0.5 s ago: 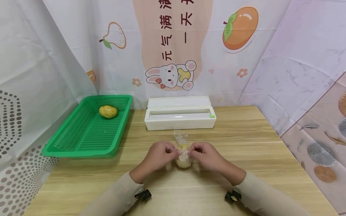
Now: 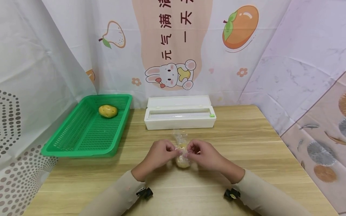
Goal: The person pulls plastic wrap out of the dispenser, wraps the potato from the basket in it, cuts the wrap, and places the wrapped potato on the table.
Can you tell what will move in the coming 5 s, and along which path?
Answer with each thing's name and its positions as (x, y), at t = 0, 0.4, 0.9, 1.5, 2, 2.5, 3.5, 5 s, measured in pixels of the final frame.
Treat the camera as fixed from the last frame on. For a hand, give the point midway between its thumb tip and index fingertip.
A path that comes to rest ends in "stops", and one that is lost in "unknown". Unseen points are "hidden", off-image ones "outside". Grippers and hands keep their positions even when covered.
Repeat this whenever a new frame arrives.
left hand: (176, 156) (178, 152) (176, 154) (175, 153) (176, 153) (177, 154) (172, 156) (173, 168)
right hand: (185, 156) (187, 154) (187, 152) (186, 153) (185, 154) (187, 154) (180, 152) (190, 171)

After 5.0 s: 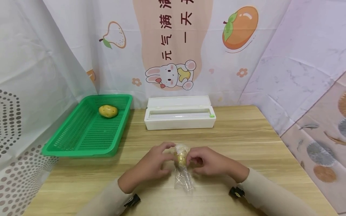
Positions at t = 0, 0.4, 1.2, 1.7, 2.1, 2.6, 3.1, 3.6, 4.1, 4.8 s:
left hand: (173, 168) (174, 177) (177, 176) (176, 169) (175, 166) (177, 158) (177, 153) (176, 153) (175, 153) (172, 157)
right hand: (190, 171) (187, 178) (187, 173) (183, 170) (185, 165) (185, 158) (186, 151) (183, 155) stops

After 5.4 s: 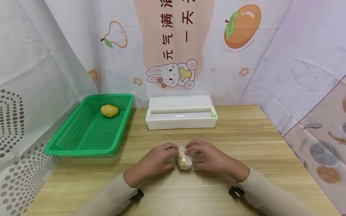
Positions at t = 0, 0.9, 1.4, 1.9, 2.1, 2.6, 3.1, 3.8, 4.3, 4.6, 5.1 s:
yellow potato in plastic wrap: (184, 160) (184, 149) (183, 149) (184, 153) (183, 153) (184, 153) (184, 153) (184, 152) (186, 152) (192, 149) (204, 147)
left hand: (175, 163) (177, 148) (176, 146) (178, 154) (178, 154) (178, 153) (177, 153) (179, 154) (181, 153) (187, 151) (200, 148)
right hand: (188, 162) (189, 145) (185, 146) (186, 150) (187, 149) (187, 149) (188, 148) (187, 151) (188, 151) (195, 149) (207, 145)

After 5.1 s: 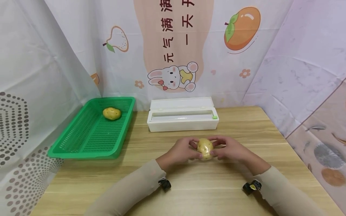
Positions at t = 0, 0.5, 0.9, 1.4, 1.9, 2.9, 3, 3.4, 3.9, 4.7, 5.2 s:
yellow potato in plastic wrap: (205, 149) (221, 146) (233, 143) (241, 139) stops
left hand: (201, 150) (218, 147) (230, 143) (237, 140) (237, 143) (184, 124) (176, 121) (160, 116) (156, 119) (156, 121) (155, 118)
right hand: (208, 147) (226, 143) (239, 139) (247, 135) (247, 135) (230, 119) (227, 118) (215, 115) (209, 116) stops

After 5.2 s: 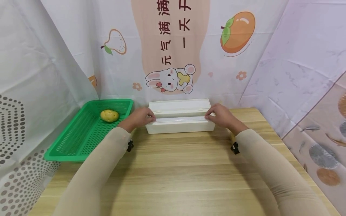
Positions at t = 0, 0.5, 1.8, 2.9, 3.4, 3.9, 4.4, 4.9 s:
clear plastic wrap sheet: (181, 119) (180, 116) (180, 112) (180, 108) (180, 106) (181, 104) (181, 101) (181, 99)
left hand: (153, 120) (151, 118) (148, 109) (146, 100) (146, 95) (144, 90) (142, 85) (142, 81)
right hand: (206, 118) (206, 115) (210, 106) (213, 96) (215, 93) (216, 87) (218, 82) (220, 79)

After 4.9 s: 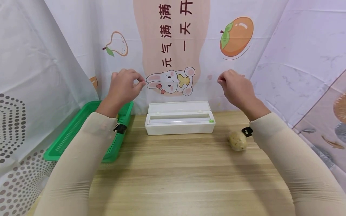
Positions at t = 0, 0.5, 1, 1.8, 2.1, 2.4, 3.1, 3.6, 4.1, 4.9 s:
clear plastic wrap sheet: (181, 100) (181, 99) (182, 98) (183, 97) (183, 97) (184, 98) (186, 104) (187, 111) (189, 123) (187, 153)
left hand: (143, 83) (141, 80) (138, 78) (136, 77) (135, 77) (135, 79) (131, 91) (127, 105) (126, 128) (133, 190)
right hand: (219, 82) (222, 80) (226, 77) (232, 74) (235, 74) (239, 75) (247, 87) (253, 97) (257, 119) (250, 183)

